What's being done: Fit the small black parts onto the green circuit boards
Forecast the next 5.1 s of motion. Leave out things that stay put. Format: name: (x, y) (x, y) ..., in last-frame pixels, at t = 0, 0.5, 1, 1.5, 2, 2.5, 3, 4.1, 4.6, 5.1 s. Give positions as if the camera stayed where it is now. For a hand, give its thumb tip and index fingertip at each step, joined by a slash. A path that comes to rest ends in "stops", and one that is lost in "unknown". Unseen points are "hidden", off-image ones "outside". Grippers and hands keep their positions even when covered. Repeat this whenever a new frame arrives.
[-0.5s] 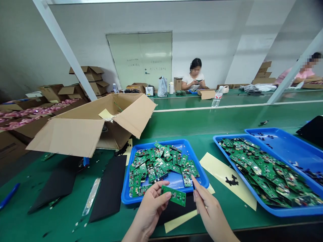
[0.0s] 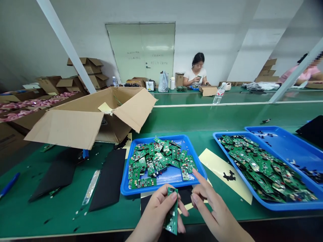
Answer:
green circuit board: (172, 211) (179, 219) (179, 220) (179, 216) (179, 217) (178, 214) (180, 202) (179, 209) (183, 214) (179, 209)
thin black foam strip: hidden hidden hidden (195, 205) (184, 196) (189, 195) (194, 194) (189, 222) (185, 213) (181, 208)
left hand: (179, 191)/(180, 200) (187, 201)/(193, 206) (185, 196)/(192, 211) (182, 195)/(186, 214) (181, 195)/(187, 213) (180, 193)/(186, 209) (180, 211)/(186, 187) (172, 210)/(177, 189) (185, 226)/(188, 197) (177, 209)/(188, 191)
right hand: (197, 196)/(193, 171) (191, 207)/(180, 182) (191, 206)/(179, 181) (191, 199)/(180, 174) (193, 196)/(178, 182) (191, 194)/(176, 189) (198, 182)/(192, 207) (192, 223)/(193, 238) (189, 223)/(194, 232) (190, 208)/(186, 220)

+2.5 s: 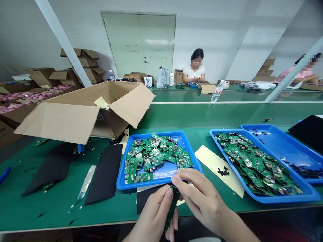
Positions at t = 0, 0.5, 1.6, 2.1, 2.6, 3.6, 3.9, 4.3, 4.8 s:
green circuit board: (172, 207) (175, 196) (174, 202) (177, 207) (174, 202) (176, 199) (175, 199) (173, 208) (176, 210)
thin black foam strip: (184, 189) (188, 188) (183, 214) (179, 206) (176, 201) (176, 188) (175, 187) (174, 184) (183, 194)
left hand: (175, 187)/(180, 202) (174, 204)/(181, 181) (166, 203)/(172, 183) (179, 218)/(182, 191) (171, 202)/(183, 185) (175, 196)/(178, 176) (176, 196)/(181, 179) (171, 189)/(179, 183) (176, 205)/(184, 188)
right hand: (186, 188)/(171, 183) (193, 176)/(186, 200) (186, 215)/(186, 229) (183, 215)/(187, 224) (184, 201)/(180, 213) (185, 189)/(183, 199) (185, 185)/(182, 195) (188, 177)/(189, 155) (185, 186)/(189, 207)

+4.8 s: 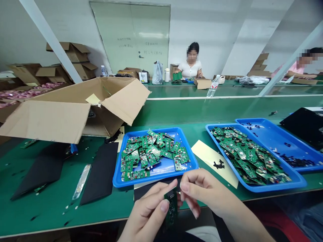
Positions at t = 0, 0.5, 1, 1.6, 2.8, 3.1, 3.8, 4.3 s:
green circuit board: (171, 206) (172, 200) (176, 195) (173, 192) (171, 197) (170, 193) (175, 214) (173, 214)
thin black foam strip: (178, 190) (180, 192) (179, 192) (176, 194) (173, 197) (173, 192) hidden hidden
left hand: (171, 202)/(178, 184) (168, 210)/(179, 187) (171, 202)/(180, 182) (171, 197)/(175, 181) (179, 210)/(174, 189) (176, 202)/(172, 186) (173, 199)/(173, 193) (171, 198)/(173, 196)
right hand: (180, 182)/(184, 202) (181, 192)/(185, 198) (186, 191)/(182, 206) (187, 201)/(175, 197) (178, 204)/(178, 211) (181, 192)/(176, 204) (179, 194)/(169, 184) (176, 190)/(167, 193)

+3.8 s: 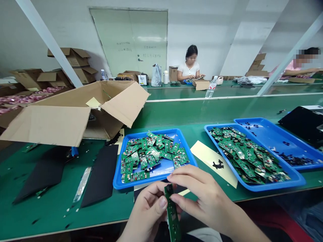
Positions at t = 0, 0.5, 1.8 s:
green circuit board: (172, 212) (171, 213) (170, 206)
left hand: (170, 199)/(171, 193) (169, 198)/(172, 196) (174, 199)/(182, 193)
right hand: (177, 194)/(167, 184) (174, 189)/(165, 193) (178, 196)/(168, 197)

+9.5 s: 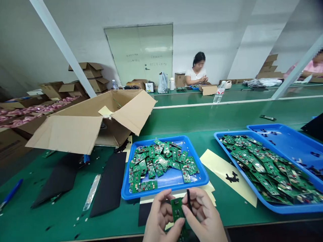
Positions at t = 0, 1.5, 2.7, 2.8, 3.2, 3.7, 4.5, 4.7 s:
green circuit board: (179, 216) (174, 238) (178, 237) (179, 237) (178, 231) (179, 230) (185, 235) (185, 232)
thin black foam strip: (189, 200) (182, 222) (181, 212) (181, 212) (180, 208) (180, 208) (186, 218) (189, 226)
left hand: (181, 217)/(173, 195) (180, 210)/(186, 209) (182, 211)/(188, 205) (182, 211)/(189, 206) (178, 208)/(187, 204) (181, 211)/(188, 206) (185, 218)/outside (185, 214)/outside
right hand: (186, 203)/(186, 196) (191, 225)/(186, 237) (188, 215)/(187, 229) (188, 215)/(188, 229) (187, 213)/(184, 215) (192, 212)/(180, 201) (194, 212)/(183, 216) (192, 209)/(180, 208)

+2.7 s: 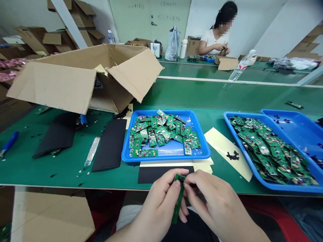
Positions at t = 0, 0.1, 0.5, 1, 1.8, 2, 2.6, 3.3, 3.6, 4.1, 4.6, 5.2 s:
green circuit board: (178, 199) (178, 199) (178, 194) (179, 193) (186, 199) (185, 196) (185, 192) (185, 191) (185, 193) (185, 199) (188, 192) (187, 197)
thin black foam strip: (183, 179) (183, 180) (182, 176) (182, 176) (189, 186) (193, 193) (206, 222) (191, 202) (190, 200) (187, 197) (186, 188) (179, 180)
left hand: (185, 179)/(189, 173) (185, 178)/(189, 174) (181, 176)/(189, 173) (184, 179)/(189, 174) (189, 185)/(190, 211) (188, 181)/(188, 206) (187, 204)/(193, 178) (177, 188)/(183, 174) (183, 195)/(186, 178) (189, 212)/(191, 188) (178, 196)/(182, 173) (174, 184)/(182, 170)
right hand: (191, 183)/(188, 194) (191, 183)/(189, 194) (190, 181)/(186, 182) (195, 180)/(184, 170) (199, 181)/(186, 184) (197, 178)/(183, 175) (241, 150)/(232, 148) (200, 206)/(178, 177) (194, 203)/(176, 177) (188, 198)/(178, 170) (196, 187)/(186, 186) (196, 177)/(187, 182)

